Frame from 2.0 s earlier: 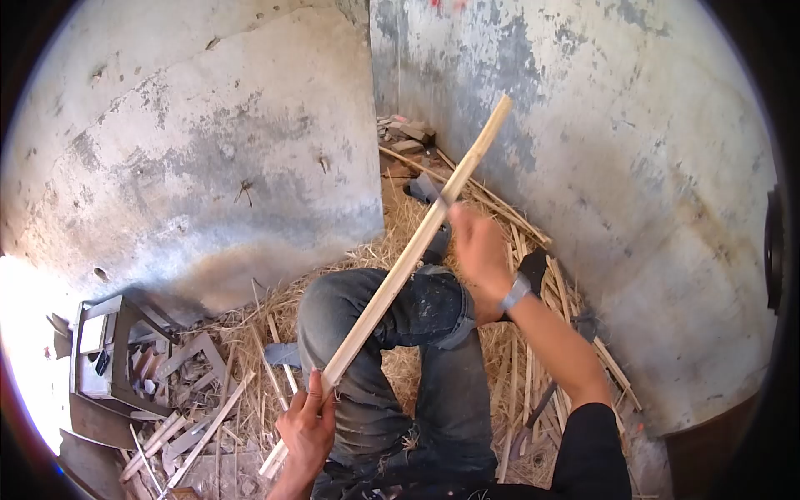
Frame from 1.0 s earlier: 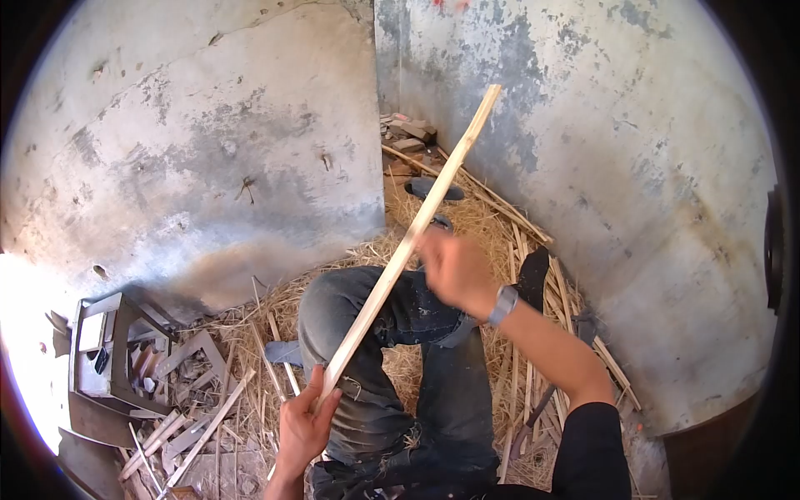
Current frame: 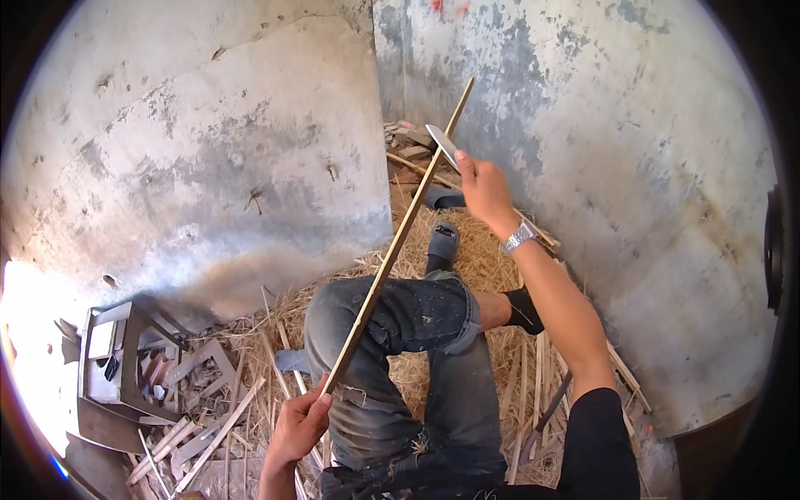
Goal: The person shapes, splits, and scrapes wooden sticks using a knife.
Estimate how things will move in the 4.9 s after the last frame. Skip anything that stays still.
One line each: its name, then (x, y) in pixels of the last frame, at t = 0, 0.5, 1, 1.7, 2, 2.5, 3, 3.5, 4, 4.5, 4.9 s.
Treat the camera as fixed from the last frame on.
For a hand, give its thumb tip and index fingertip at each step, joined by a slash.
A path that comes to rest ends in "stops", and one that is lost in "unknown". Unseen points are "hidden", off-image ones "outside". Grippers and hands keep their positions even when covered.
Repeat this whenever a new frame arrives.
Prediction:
long flat bamboo strip: (384, 271) (377, 272) (374, 274) (384, 274) (385, 275) (377, 276) (421, 287) (501, 267) (446, 270) (448, 248) (348, 189)
knife with pink handle: (454, 159) (430, 161) (437, 174) (449, 192) (444, 208) (406, 275) (460, 265) (528, 280) (512, 308) (449, 302) (398, 312)
left hand: (328, 396)/(334, 385) (324, 394)/(334, 394) (329, 403)/(317, 386) (327, 410)/(314, 388) (329, 409)/(316, 389) (336, 404)/(326, 384) (365, 419)/(352, 394) (453, 370)/(442, 343) (421, 363)/(405, 338) (424, 358)/(405, 333) (294, 239)/(297, 197)
right hand: (449, 161)/(456, 192) (438, 164)/(444, 190) (443, 173)/(460, 203) (456, 193)/(471, 225) (449, 206)/(471, 234) (406, 274)/(441, 296) (431, 283)/(433, 271) (492, 290)/(492, 296) (469, 323)/(474, 315) (419, 317)/(427, 319) (385, 320)/(395, 322)

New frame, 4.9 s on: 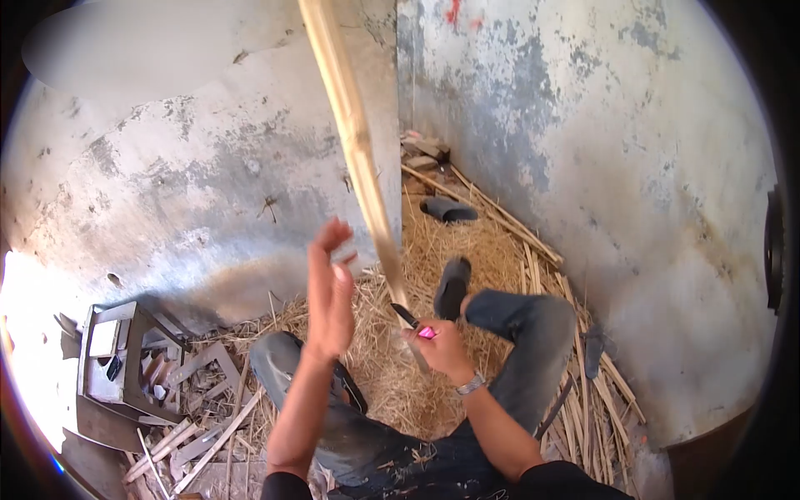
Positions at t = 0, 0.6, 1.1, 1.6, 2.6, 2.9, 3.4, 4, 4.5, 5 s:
long flat bamboo strip: (372, 206) (385, 188) (402, 190) (392, 194) (393, 189) (401, 191) (394, 186) (385, 193) (375, 201) (357, 214)
knife with pink handle: (416, 326) (438, 301) (445, 229) (440, 226) (402, 235) (411, 212) (403, 250) (412, 305) (412, 315) (391, 247)
left hand: (339, 263)/(334, 219) (380, 132)/(385, 131) (401, 127)/(411, 131) (385, 131)/(395, 134) (384, 144)/(387, 137) (393, 150)/(396, 142) (382, 147)/(385, 136) (361, 150)/(368, 148) (347, 148)/(353, 149) (316, 155)/(326, 158)
right hand: (405, 334)/(413, 335) (424, 304)/(425, 304) (452, 227)/(436, 245) (446, 228)/(436, 249) (405, 238)/(403, 251) (412, 211)/(408, 227) (403, 249)/(398, 265) (409, 302)/(407, 312) (408, 310)/(410, 315) (393, 251)/(402, 245)

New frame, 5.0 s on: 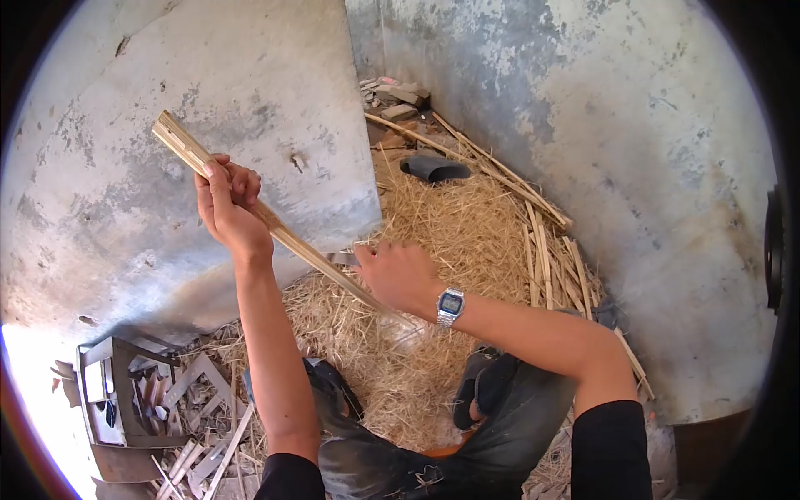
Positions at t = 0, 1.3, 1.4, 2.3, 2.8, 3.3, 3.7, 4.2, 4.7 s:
long flat bamboo strip: (290, 240) (325, 195) (327, 195) (342, 190) (347, 218) (319, 219) (328, 222) (313, 225) (313, 220)
knife with pink handle: (358, 260) (386, 216) (384, 212) (399, 305) (412, 325) (402, 325) (381, 303) (388, 317) (412, 344)
left hand: (204, 163)/(225, 159) (252, 131)/(296, 161) (253, 129)/(299, 158) (274, 129)/(312, 149) (272, 145)/(314, 166) (236, 154)/(270, 169) (244, 153)/(278, 171) (224, 150)/(255, 168) (247, 169)/(292, 191)
right hand: (360, 267)/(374, 255) (387, 217)/(396, 234) (390, 216)/(394, 235) (395, 304)/(404, 325) (404, 323)/(409, 340) (400, 325)/(400, 337) (379, 310)/(374, 318) (387, 317)/(383, 328) (418, 330)/(406, 341)

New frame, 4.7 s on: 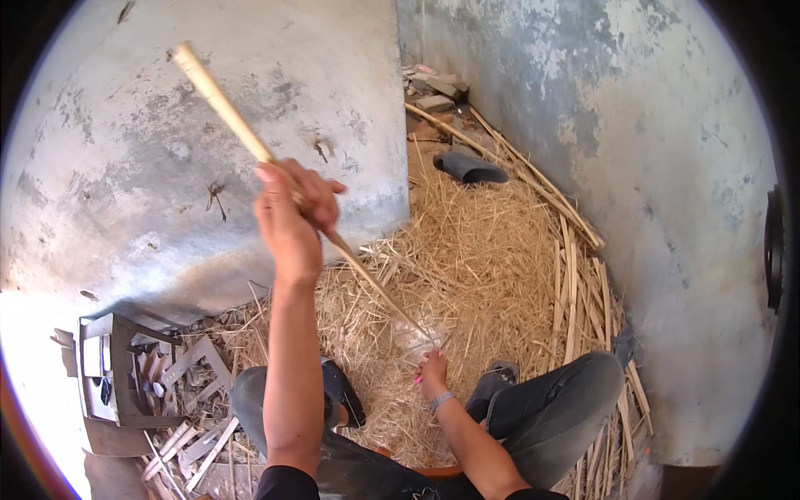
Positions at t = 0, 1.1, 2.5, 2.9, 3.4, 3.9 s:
long flat bamboo strip: (336, 241) (384, 263) (383, 257) (400, 266) (420, 272) (415, 255)
knife with pink handle: (428, 359) (419, 360) (445, 302) (451, 314) (419, 331) (421, 347)
left hand: (252, 166)/(312, 198) (359, 203)/(392, 231) (364, 177)/(386, 207) (395, 194)/(420, 215) (423, 237)/(444, 254) (417, 242)/(430, 260)
right hand: (435, 345)/(422, 354) (411, 353)/(412, 374) (448, 304)/(434, 327) (451, 324)/(430, 347) (421, 333)/(408, 357) (421, 345)/(414, 365)

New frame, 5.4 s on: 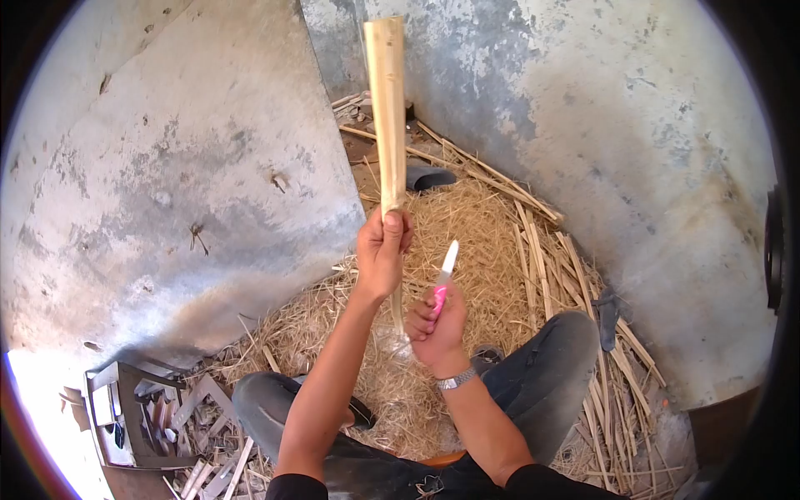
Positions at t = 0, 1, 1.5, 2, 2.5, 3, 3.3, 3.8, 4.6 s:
long flat bamboo strip: (394, 225) (326, 240) (325, 246) (378, 223) (376, 217) (353, 219) (354, 215) (361, 247) (353, 290)
knife with pink handle: (442, 284) (531, 277) (497, 214) (422, 174) (417, 213) (416, 209) (439, 205) (427, 234) (535, 166)
left hand: (390, 211)/(407, 225) (333, 233)/(341, 236) (335, 241)/(336, 236) (396, 231)/(396, 228) (379, 225)/(396, 241) (352, 221)/(373, 244) (351, 217)/(342, 237) (355, 246)/(350, 283) (362, 284)/(353, 313)
right hand: (450, 279)/(435, 304) (528, 271)/(521, 294) (489, 224)/(480, 250) (382, 202)/(384, 188) (399, 229)/(395, 226) (416, 215)/(420, 241) (437, 212)/(440, 235) (418, 251)/(438, 247) (525, 171)/(525, 193)

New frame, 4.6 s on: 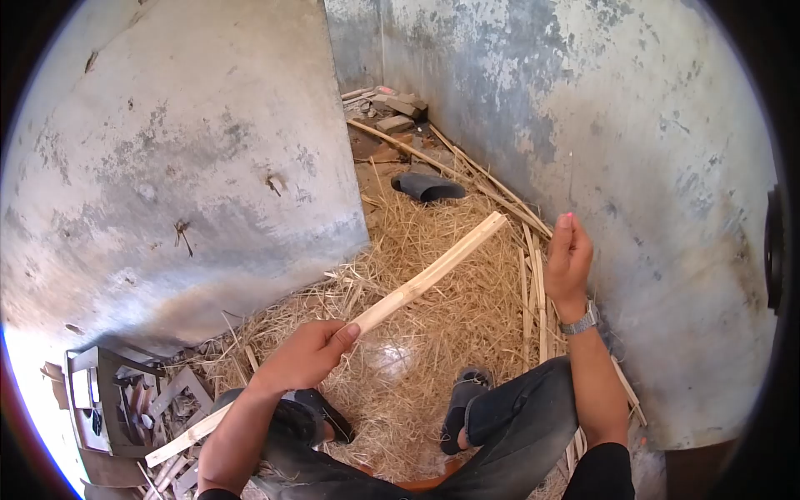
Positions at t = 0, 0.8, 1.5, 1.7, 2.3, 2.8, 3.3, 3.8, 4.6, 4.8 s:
long flat bamboo strip: (348, 331) (357, 347) (350, 341) (346, 341) (343, 350) (343, 350) (338, 341) (330, 340) (330, 349) (336, 353)
knife with pink handle: (569, 214) (538, 232) (488, 256) (475, 260) (463, 270) (492, 243) (417, 303) (407, 319) (501, 240) (499, 242)
left hand: (358, 329)/(345, 355) (377, 363)/(357, 353) (374, 334)/(368, 317) (376, 334)/(370, 315) (379, 339)/(373, 321) (376, 339)/(361, 330) (377, 320)/(365, 311) (368, 326)/(360, 310) (365, 338)/(355, 323) (371, 344)/(361, 329)
right hand: (558, 220)/(552, 241) (512, 245)/(526, 238) (466, 269)/(473, 257) (456, 269)/(459, 255) (455, 283)/(461, 275) (482, 254)/(492, 259) (415, 312)/(429, 318) (403, 329)/(416, 325) (473, 255)/(484, 253) (474, 257)/(480, 252)

